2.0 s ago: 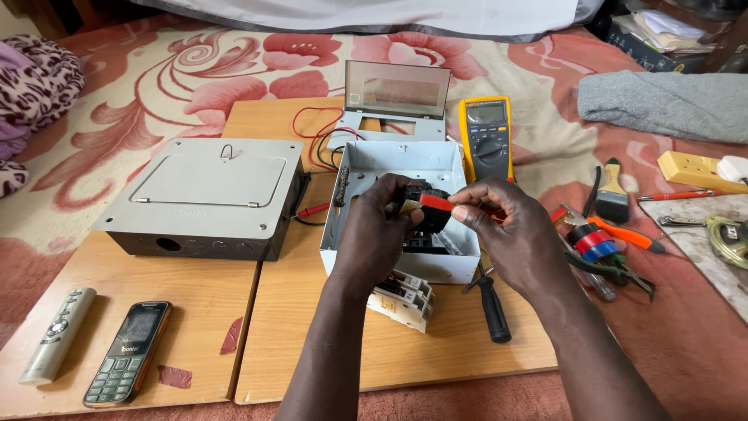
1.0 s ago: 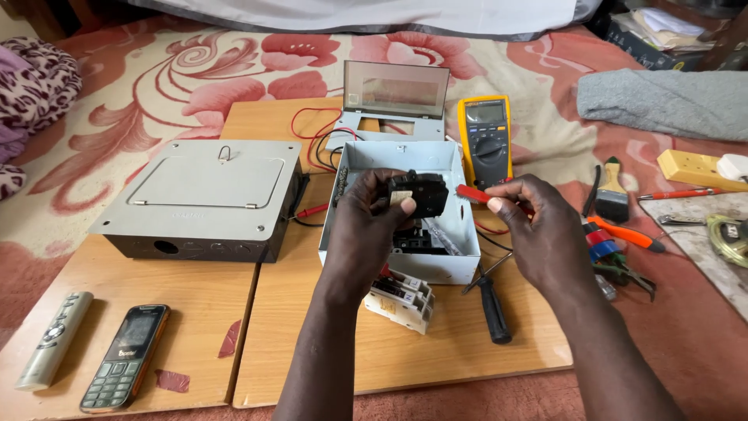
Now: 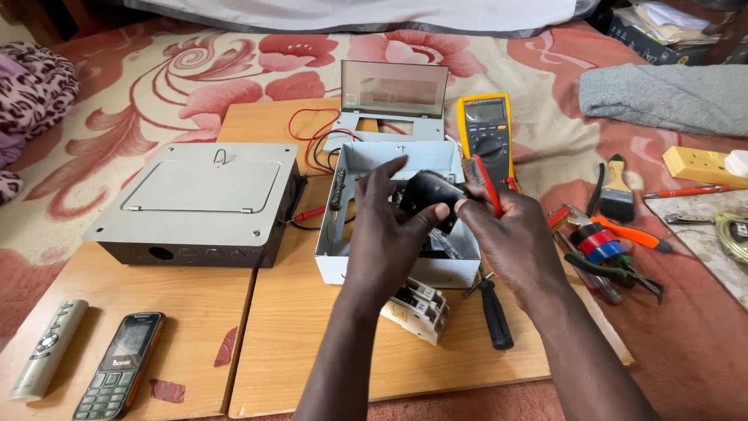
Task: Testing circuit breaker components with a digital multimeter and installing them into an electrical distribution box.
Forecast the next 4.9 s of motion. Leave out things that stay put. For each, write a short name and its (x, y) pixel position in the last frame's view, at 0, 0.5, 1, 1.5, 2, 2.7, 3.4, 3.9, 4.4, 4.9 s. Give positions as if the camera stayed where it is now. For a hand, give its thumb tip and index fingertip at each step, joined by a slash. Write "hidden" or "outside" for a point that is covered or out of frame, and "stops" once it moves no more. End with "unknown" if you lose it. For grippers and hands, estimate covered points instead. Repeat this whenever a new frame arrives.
black circuit breaker: (430, 196) (424, 194) (430, 207) (428, 197) (426, 197) (411, 200) (414, 201) (423, 197) (429, 200) (411, 190)
red toothbrush: (491, 192) (472, 184) (451, 193) (474, 197) (473, 193) (440, 200) (440, 190) (452, 179) (487, 187) (450, 179)
left hand: (450, 202)/(405, 160) (416, 192)/(411, 182) (424, 201)/(423, 184) (420, 197)/(419, 180) (417, 194)/(416, 180) (423, 203)/(424, 187) (419, 209)/(423, 190) (422, 209)/(425, 190) (435, 214)/(441, 190) (421, 200)/(421, 170)
right hand: (466, 207)/(460, 210) (480, 182)/(485, 183) (455, 199)/(467, 201) (485, 197)/(492, 209) (481, 198)/(492, 208) (452, 200)/(460, 210) (448, 194)/(458, 200) (458, 176)/(467, 185) (450, 181)/(454, 185) (462, 183)/(461, 185)

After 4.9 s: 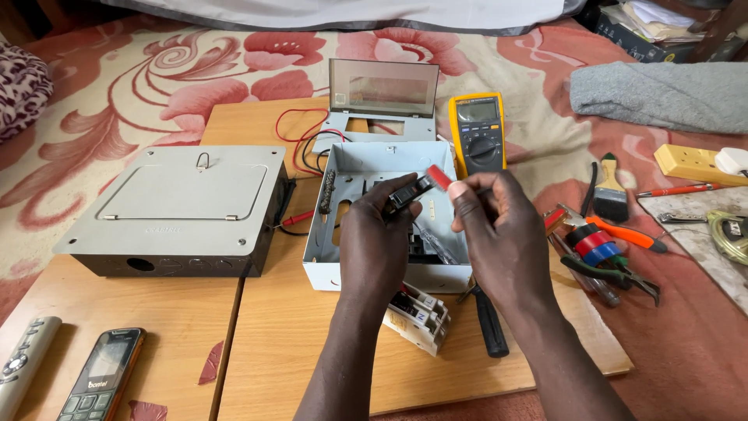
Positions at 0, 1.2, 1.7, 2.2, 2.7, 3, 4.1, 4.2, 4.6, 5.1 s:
black circuit breaker: (406, 195) (423, 206) (413, 196) (417, 208) (411, 207) (410, 206) (415, 212) stops
red toothbrush: (445, 184) (434, 184) (453, 204) (434, 192) (430, 198) (435, 205) stops
left hand: (416, 206)/(415, 175) (430, 215)/(435, 196) (421, 204)/(419, 186) (412, 228)/(427, 201) (409, 222)/(421, 202) (408, 224)/(421, 195) (418, 227)/(424, 204) stops
right hand: (459, 187)/(457, 190) (447, 187)/(453, 212) (464, 213)/(465, 222) (455, 231)/(444, 192) (445, 239)/(439, 199) (447, 238)/(436, 203) (451, 250)/(445, 211) stops

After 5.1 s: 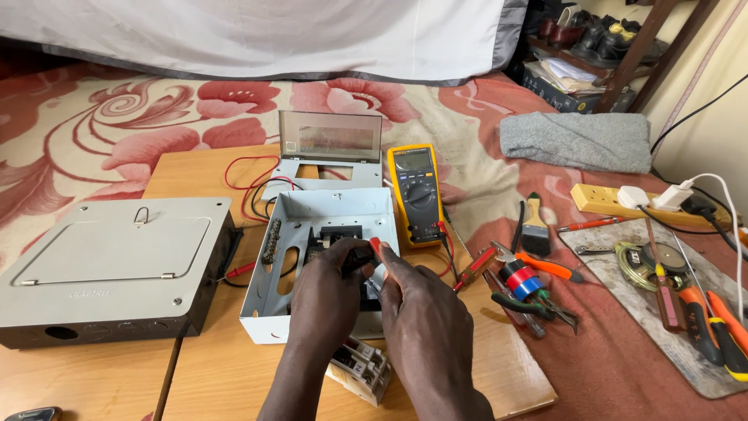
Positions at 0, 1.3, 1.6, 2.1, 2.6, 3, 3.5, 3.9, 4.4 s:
red toothbrush: (378, 249) (376, 245) (381, 254) (376, 247) (386, 258) (377, 254) (383, 253) (391, 251) (394, 248)
left hand: (364, 273)/(367, 251) (359, 270)/(369, 249) (364, 270)/(371, 249) (357, 275)/(369, 251) (364, 273)/(367, 251) (366, 268)/(364, 247) (357, 274)/(367, 247) (368, 268)/(369, 244) (365, 257)/(357, 237)
right hand: (390, 290)/(386, 253) (389, 290)/(386, 251) (393, 296)/(388, 259) (389, 289)/(386, 250) (395, 277)/(385, 257) (387, 280)/(374, 251) (391, 279)/(375, 248) (398, 279)/(392, 248) (395, 274)/(396, 247)

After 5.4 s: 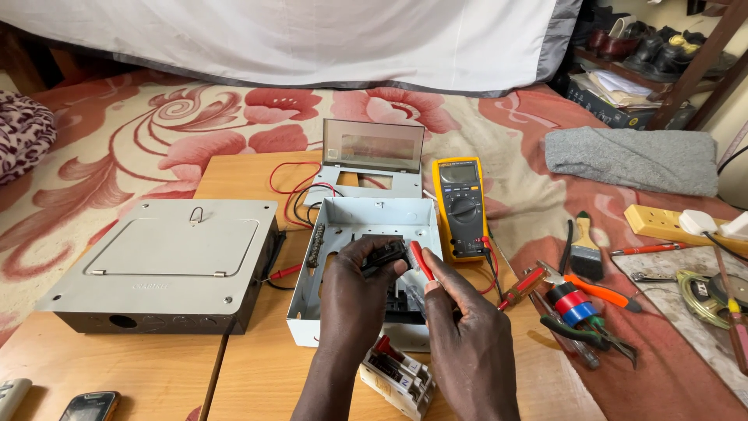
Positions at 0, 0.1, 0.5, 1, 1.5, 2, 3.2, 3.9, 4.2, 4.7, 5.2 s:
black circuit breaker: (385, 256) (386, 256) (389, 258) (395, 265) (389, 261) (395, 265) stops
red toothbrush: (425, 267) (423, 264) (416, 260) (416, 255) (423, 280) (411, 259) (435, 263) (413, 251) (408, 261) (443, 270) (439, 269)
left hand: (401, 270)/(399, 248) (399, 271)/(401, 244) (389, 275)/(405, 248) (395, 286)/(408, 256) (387, 281)/(402, 253) (399, 286)/(407, 257) (401, 285)/(403, 262) (398, 283)/(410, 266) (401, 284)/(405, 263) (401, 280)/(407, 259) (407, 280)/(409, 258)
right hand: (433, 294)/(424, 261) (428, 293)/(423, 259) (420, 292)/(417, 256) (423, 286)/(419, 254) (431, 308)/(425, 276) (417, 293)/(413, 254) (413, 268)/(436, 250) (421, 295)/(417, 250) (418, 304)/(416, 265) (440, 290)/(445, 271) (437, 289)/(444, 269)

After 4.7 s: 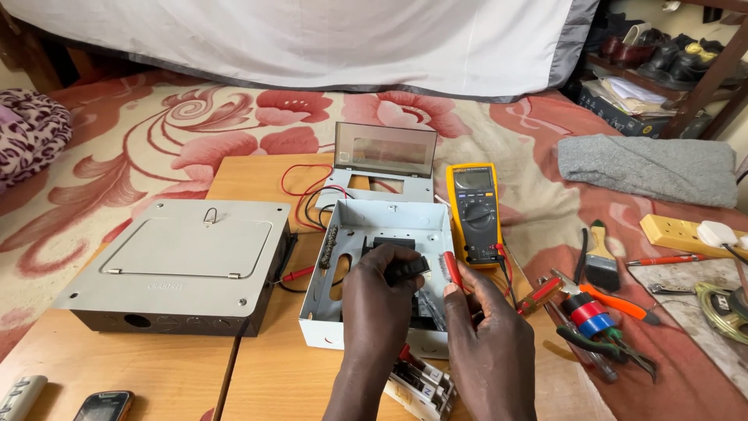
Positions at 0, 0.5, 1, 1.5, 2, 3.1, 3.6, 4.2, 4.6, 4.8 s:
black circuit breaker: (407, 269) (410, 271) (415, 267) (407, 257) (384, 252) (400, 267) (400, 266) (395, 267) (386, 261) (387, 261)
red toothbrush: (455, 276) (451, 274) (458, 266) (475, 265) (474, 268) (464, 258) (476, 289) (479, 288) hidden hidden
left hand: (413, 284)/(419, 264) (418, 285)/(420, 263) (424, 284)/(420, 260) (417, 268)/(409, 248) (372, 246)/(374, 236) (384, 238)/(401, 249) (384, 242)/(398, 246) (378, 246)/(391, 242) (358, 252)/(368, 240) (358, 251)/(369, 241)
right hand: (452, 296)/(457, 276) (448, 295)/(455, 275) (457, 285)/(462, 271) (477, 283)/(480, 270) (480, 287)/(479, 278) (470, 278)/(470, 267) (470, 298)/(473, 300) (477, 301)/(482, 291) (476, 298)/(480, 283) (465, 283)/(470, 261)

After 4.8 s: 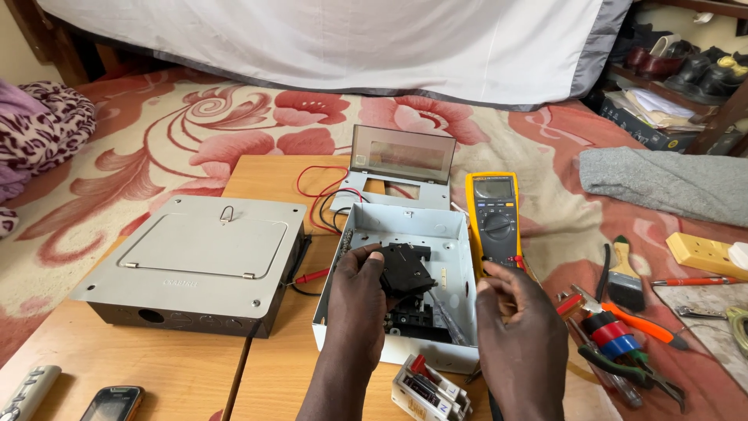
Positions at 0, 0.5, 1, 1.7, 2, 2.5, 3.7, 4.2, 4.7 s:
black circuit breaker: (403, 269) (406, 270) (417, 263) (423, 263) (425, 261) (423, 264) (412, 268) (408, 269) (404, 267)
left hand: (375, 257)/(386, 248) (368, 236)/(403, 252) (391, 256)/(401, 245) (404, 264)/(403, 245) (406, 264)/(401, 245) (422, 275)/(408, 263) (410, 280)/(387, 265) (404, 282)/(382, 267) (403, 280)/(382, 270)
right hand: (484, 296)/(490, 273) (419, 308)/(426, 273) (433, 293)/(434, 261) (438, 288)/(444, 263) (449, 282)/(454, 259) (451, 277)/(457, 252) (449, 300)/(458, 285) (410, 401)/(432, 362) (423, 411)/(434, 378)

